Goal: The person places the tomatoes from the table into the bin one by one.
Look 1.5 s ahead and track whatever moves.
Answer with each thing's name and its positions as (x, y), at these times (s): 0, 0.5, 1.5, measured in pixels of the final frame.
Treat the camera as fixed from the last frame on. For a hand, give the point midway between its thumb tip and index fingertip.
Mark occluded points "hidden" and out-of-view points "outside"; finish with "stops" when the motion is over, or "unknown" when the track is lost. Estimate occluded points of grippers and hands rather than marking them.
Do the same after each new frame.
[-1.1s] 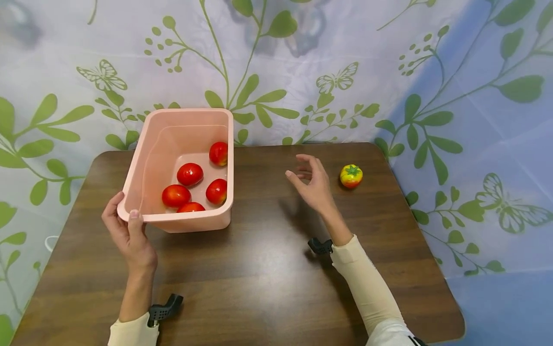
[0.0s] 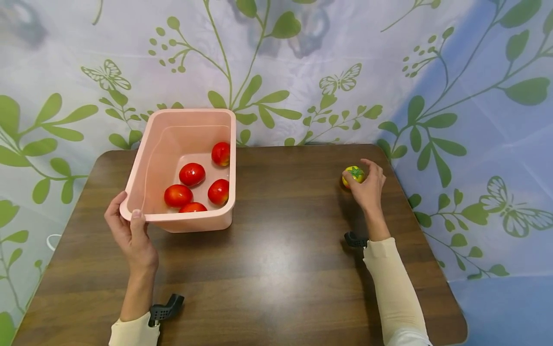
yellow tomato with green stem: (353, 177) (353, 177) (338, 172)
right hand: (358, 167) (355, 174) (340, 168)

